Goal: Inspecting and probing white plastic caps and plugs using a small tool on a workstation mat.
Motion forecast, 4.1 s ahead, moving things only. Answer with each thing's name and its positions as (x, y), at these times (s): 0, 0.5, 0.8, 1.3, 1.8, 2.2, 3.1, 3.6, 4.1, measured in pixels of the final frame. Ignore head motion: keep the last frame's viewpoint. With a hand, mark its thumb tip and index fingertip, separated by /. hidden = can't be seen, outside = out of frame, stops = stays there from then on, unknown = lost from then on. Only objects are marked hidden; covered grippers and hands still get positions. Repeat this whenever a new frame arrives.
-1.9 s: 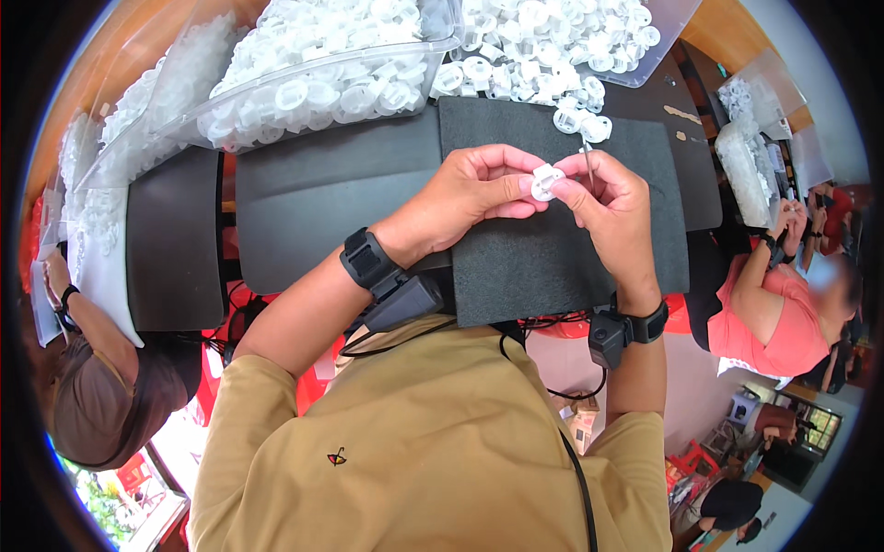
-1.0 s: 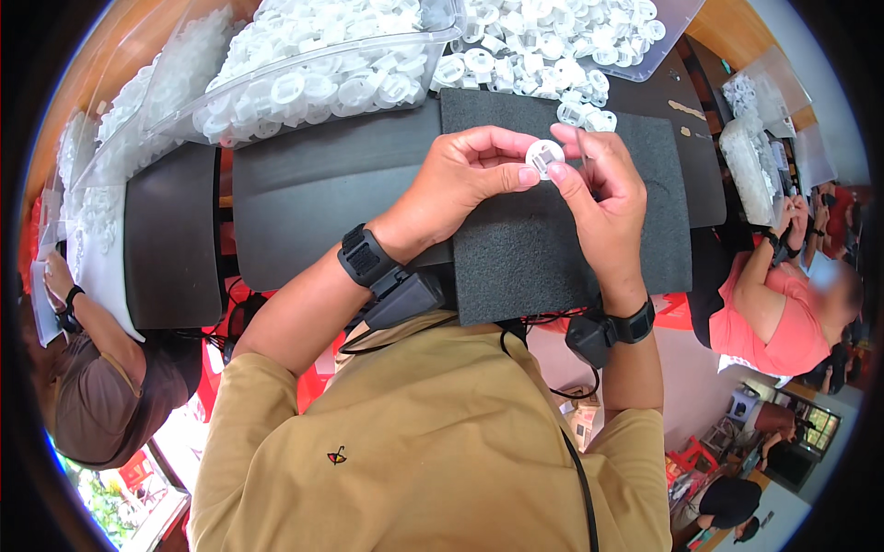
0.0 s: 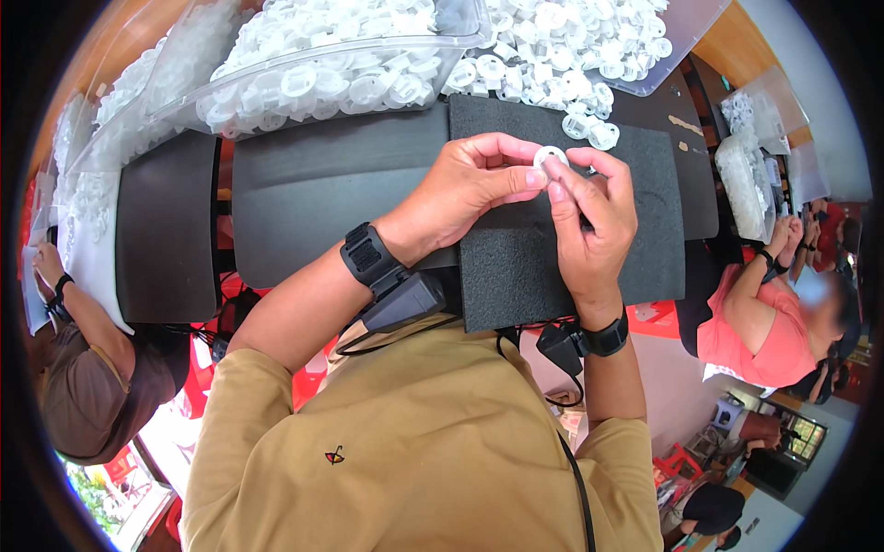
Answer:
white plastic cap: (550, 164) (555, 171) (597, 142) hidden hidden hidden hidden hidden hidden
white plastic cap: hidden hidden hidden (596, 161) (579, 154) (552, 166) (550, 168) (558, 179) (547, 176)
thin metal probing tool: (583, 214) (603, 170) (644, 141) (623, 161) (602, 181) (587, 195) (601, 169) (602, 181) (578, 160)
left hand: (535, 172)/(544, 155) (539, 166)/(550, 153) (538, 163)/(550, 147) (544, 206)/(556, 169) (541, 186)/(546, 150) (536, 170)/(546, 151) (541, 188)/(546, 151) (542, 198)/(553, 165) (526, 194)/(538, 158)
right hand: (554, 184)/(553, 160) (570, 173)/(566, 155) (605, 148)/(606, 142) (586, 77)/(596, 63) (578, 169)/(584, 155) (549, 179)/(556, 157) (560, 175)/(563, 159) (566, 182)/(567, 170) (547, 174)/(551, 173)

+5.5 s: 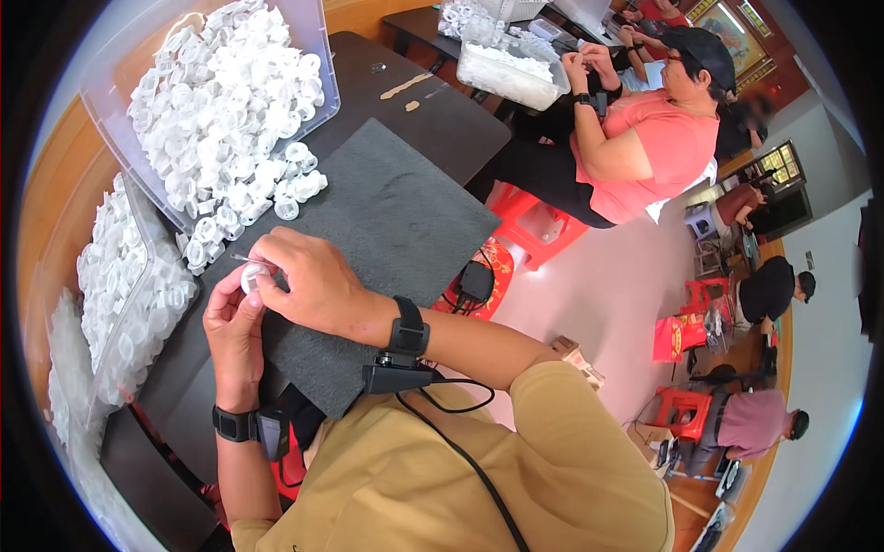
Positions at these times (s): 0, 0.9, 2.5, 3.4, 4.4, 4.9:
white plastic cap: (256, 279) (271, 267) stops
thin metal probing tool: (253, 262) (299, 262) (284, 268) stops
left hand: (253, 293)/(248, 266) (272, 285)/(264, 254) (273, 284)/(264, 255) (272, 285)/(264, 255) (279, 287)/(267, 258) (284, 288)/(275, 260)
right hand: (261, 281)/(268, 260) (318, 270)/(290, 257) (318, 274)/(274, 263) (318, 276)/(274, 263) (319, 276)/(273, 265) (319, 264)/(274, 268)

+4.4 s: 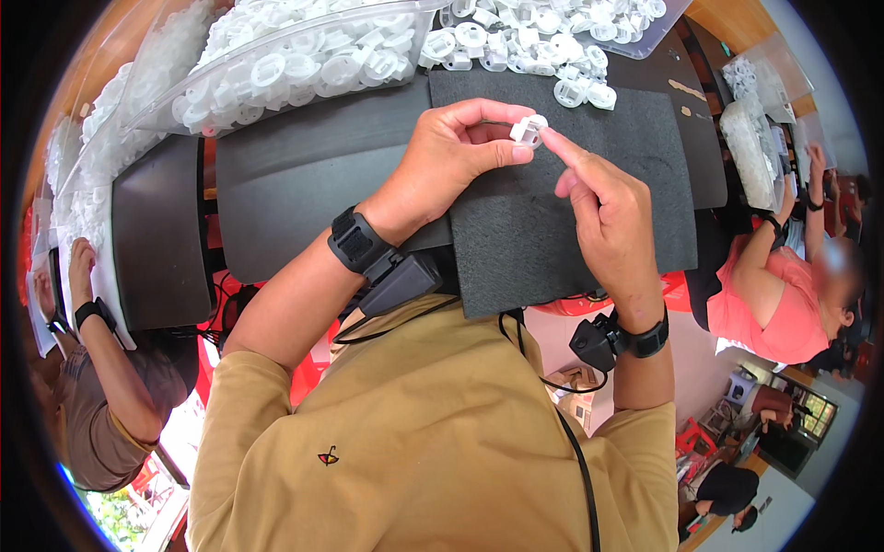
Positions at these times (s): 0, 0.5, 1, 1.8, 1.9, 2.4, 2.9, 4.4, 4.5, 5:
right hand: (577, 181)/(551, 133) (589, 173)/(552, 136) (568, 172)/(552, 135) (574, 177)/(556, 140) (572, 176)/(553, 140) (572, 175)/(554, 137) (575, 183)/(550, 144) (578, 179)/(560, 148) (579, 181)/(560, 148) (597, 166)/(579, 140)

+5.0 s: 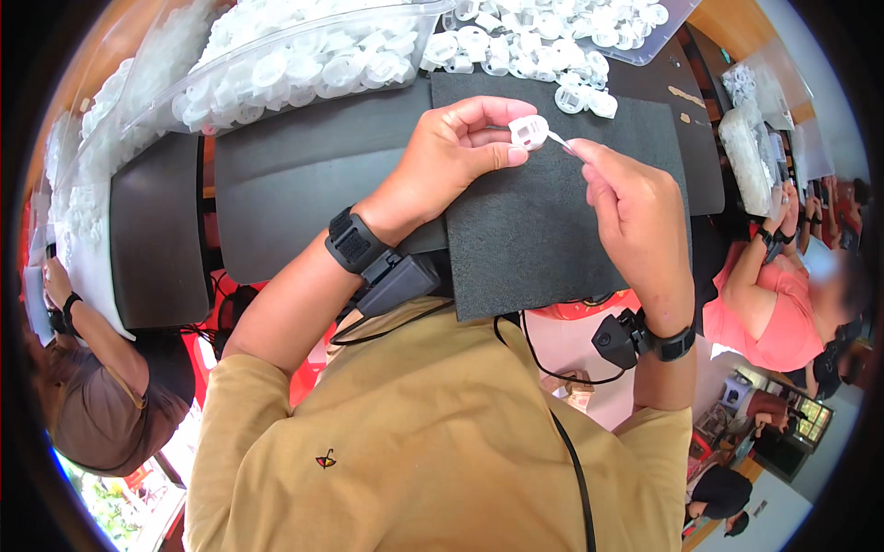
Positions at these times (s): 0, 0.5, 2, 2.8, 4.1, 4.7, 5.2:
white plastic cap: (528, 132) (530, 134) (582, 38) hidden hidden hidden hidden
thin metal probing tool: (562, 142) (555, 151) hidden (589, 114) (577, 123) (565, 157) (559, 157)
left hand: (523, 154)/(530, 115) (526, 156)/(531, 116) (545, 177)/(543, 104) (530, 150)/(526, 99) (532, 158)/(539, 132) (529, 153)/(532, 123) (530, 157)/(532, 126)
right hand: (596, 173)/(579, 147) (580, 180)/(562, 152) (571, 42)/(579, 42) (563, 119)/(564, 118) (547, 130)/(550, 140) (573, 182)/(557, 135) (572, 180)/(554, 135)

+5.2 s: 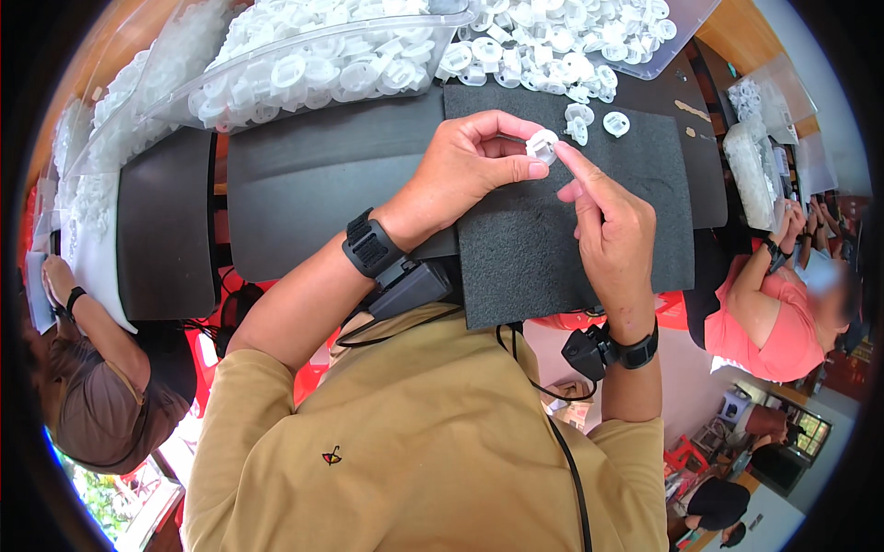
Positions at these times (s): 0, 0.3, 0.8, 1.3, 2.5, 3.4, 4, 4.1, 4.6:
white plastic cap: (541, 146) (541, 147) (544, 169) (551, 162) (543, 146) (542, 147) (544, 147) stops
thin metal probing tool: (568, 168) (566, 169) (573, 160) (579, 152) (558, 165) (558, 167) (571, 159) (565, 168) (550, 170)
left hand: (539, 167)/(542, 137) (538, 169)/(542, 141) (543, 184)/(544, 161) (547, 178)/(553, 155) (534, 162)/(544, 127) (533, 164)/(542, 130) stops
right hand: (580, 191)/(563, 147) (580, 193)/(561, 146) (599, 203)/(565, 164) (566, 163)/(563, 136) (580, 199)/(566, 165) (579, 198)/(565, 164) (602, 189)/(587, 170) (594, 195)/(581, 175) (586, 196)/(569, 175)

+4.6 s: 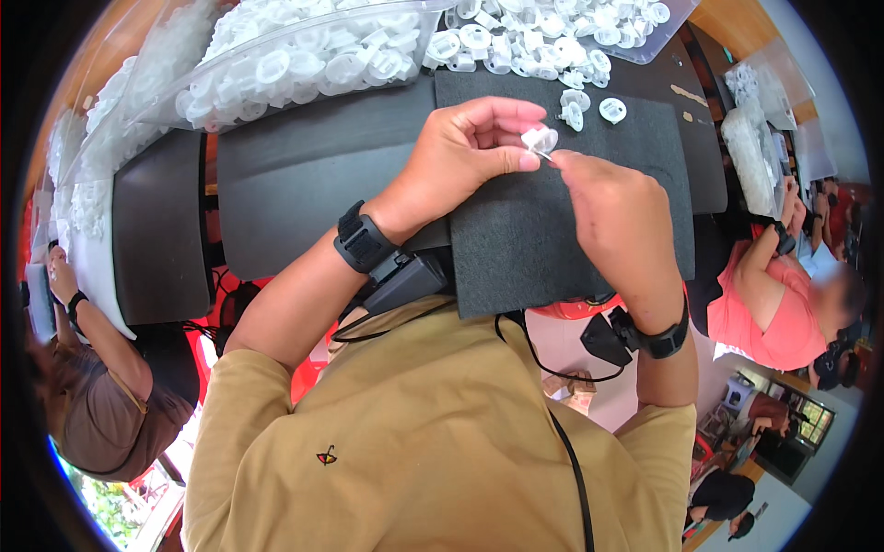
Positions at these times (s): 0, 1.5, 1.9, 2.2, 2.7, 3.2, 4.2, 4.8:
thin metal probing tool: (546, 156) (559, 142) (558, 141) (557, 141) (553, 138) (557, 135) (551, 138) (549, 140)
left hand: (533, 159)/(539, 122) (528, 152)/(532, 113) (530, 151)/(534, 117) (528, 149)/(534, 118) (524, 156)/(533, 128) (521, 142)/(527, 103) (525, 145)/(530, 109) (528, 147)/(533, 112)
right hand: (583, 182)/(565, 160) (590, 172)/(577, 147) (593, 175)/(577, 144) (589, 177)/(576, 144) (598, 165)/(598, 159) (596, 169)/(585, 149) (595, 173)/(574, 137) (594, 181)/(573, 142)

